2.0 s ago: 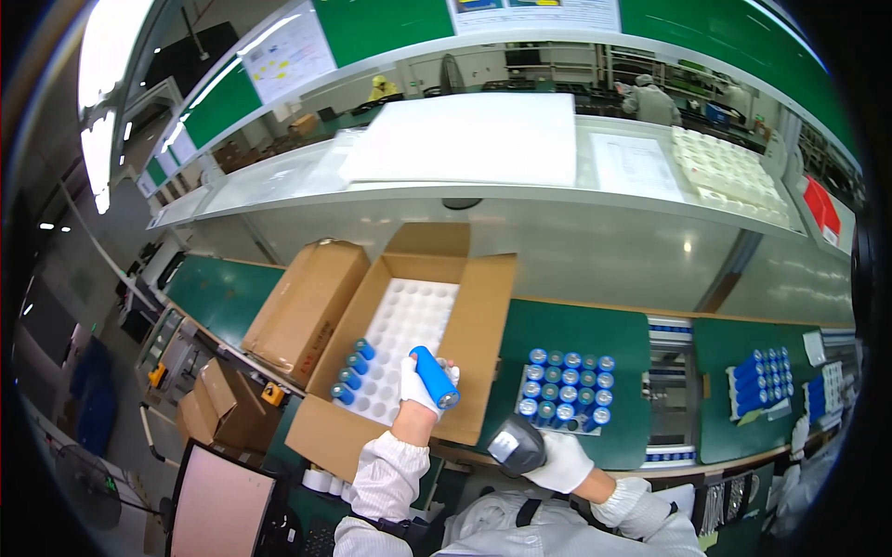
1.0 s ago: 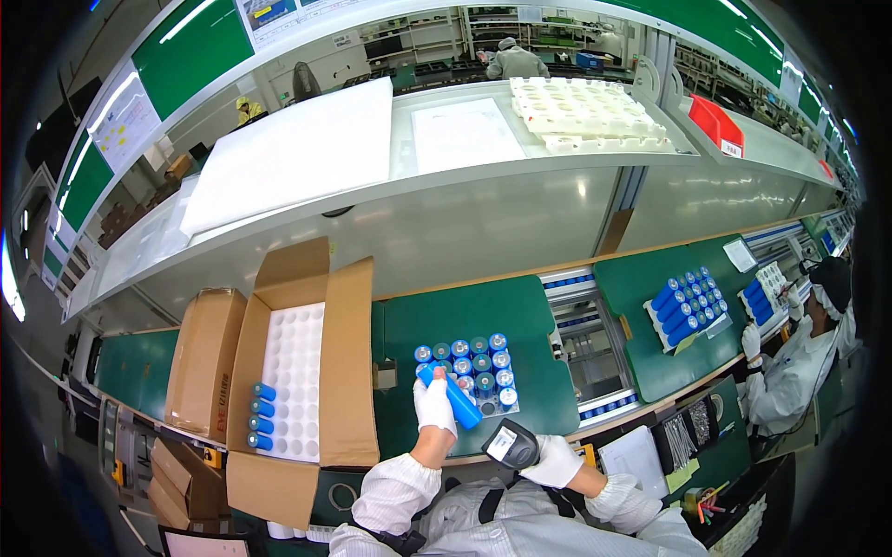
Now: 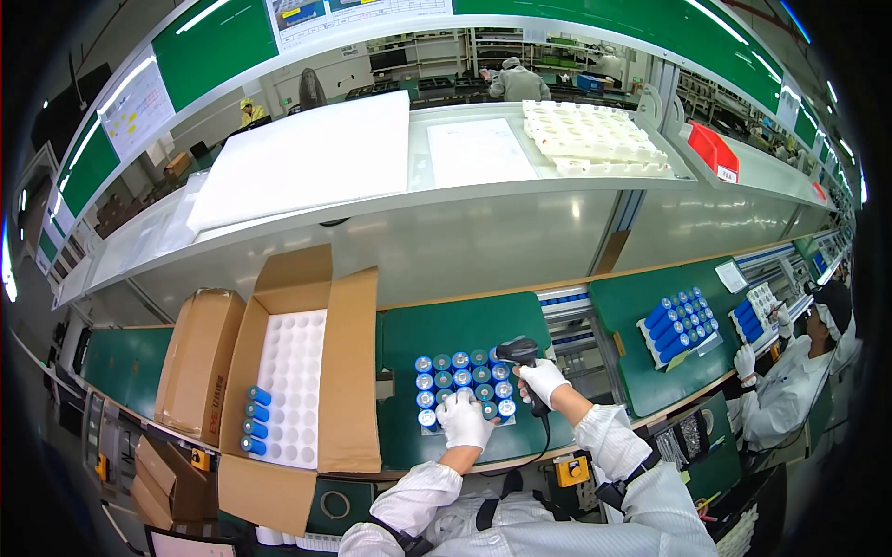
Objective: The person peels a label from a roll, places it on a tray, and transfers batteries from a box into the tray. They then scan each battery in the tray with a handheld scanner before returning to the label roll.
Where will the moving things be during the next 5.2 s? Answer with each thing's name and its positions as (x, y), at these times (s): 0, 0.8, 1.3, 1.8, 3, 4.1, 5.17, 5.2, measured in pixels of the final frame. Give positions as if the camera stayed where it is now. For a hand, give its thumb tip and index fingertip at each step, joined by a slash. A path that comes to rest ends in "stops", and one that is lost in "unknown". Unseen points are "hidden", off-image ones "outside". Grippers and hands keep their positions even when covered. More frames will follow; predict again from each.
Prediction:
black handheld barcode scanner: (523, 359) (527, 357) (520, 351) (525, 378) (488, 356) (496, 404) (486, 401) (483, 393)
left hand: (495, 421)/(480, 408) (493, 423)/(476, 404) (509, 418)/(506, 389) (508, 419)/(507, 391) (461, 414)/(469, 396) (446, 395)/(456, 380) (427, 420)/(433, 394) (426, 419)/(433, 394)
right hand: (514, 370)/(513, 375) (518, 369)/(519, 374) (511, 361)/(511, 369) (518, 386)/(523, 397) (480, 366)/(483, 374) (491, 414)/(496, 423) (481, 414)/(485, 419) (476, 407)/(479, 412)

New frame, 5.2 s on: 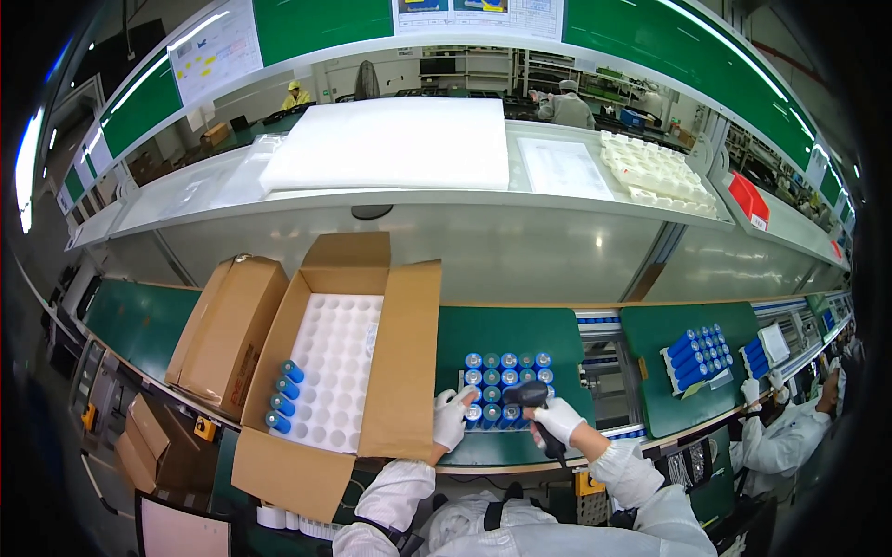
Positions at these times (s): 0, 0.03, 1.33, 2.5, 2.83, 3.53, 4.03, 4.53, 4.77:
black handheld barcode scanner: (532, 401) (530, 393) (496, 393) (383, 486) (360, 499) (307, 490) stops
left hand: (465, 416)/(478, 392) (464, 416)/(477, 391) (464, 392)/(473, 382) outside outside (384, 540)/(372, 537) (367, 530)/(344, 527) (353, 525)/(345, 522) (350, 528)/(344, 526)
right hand: (525, 414)/(527, 419) (521, 407)/(523, 412) (498, 401)/(500, 412) (406, 485)/(394, 470) (383, 495)/(370, 473) (366, 516)/(362, 508) (362, 520)/(358, 516) (348, 522)/(345, 516) (346, 523)/(344, 516)

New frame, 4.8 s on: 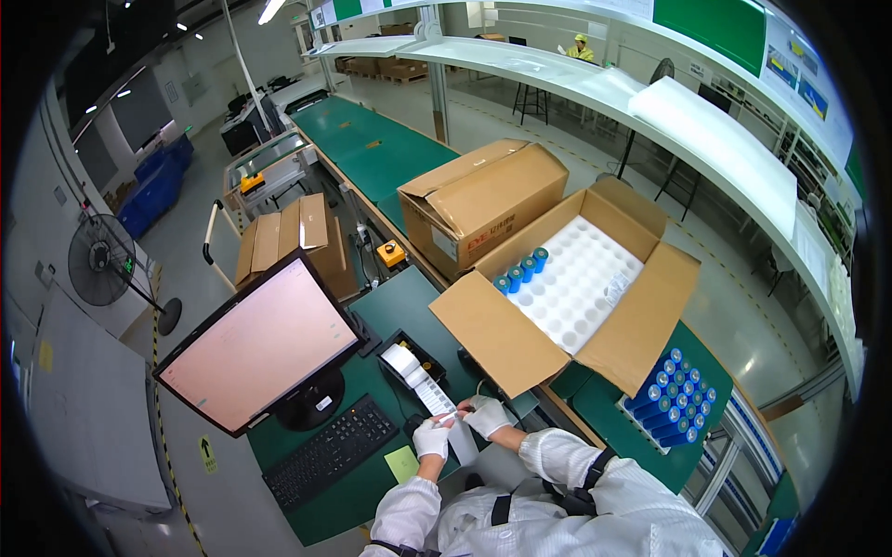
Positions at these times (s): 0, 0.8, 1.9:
white label roll strip: (426, 390) (428, 393) (460, 402)
small white barcode label: (449, 415) (450, 417) (603, 446)
left hand: (452, 421)/(446, 415) (453, 423)/(447, 419) (592, 438)/(596, 437)
right hand: (459, 414)/(461, 407) (462, 418)/(463, 413) (605, 449)/(607, 446)

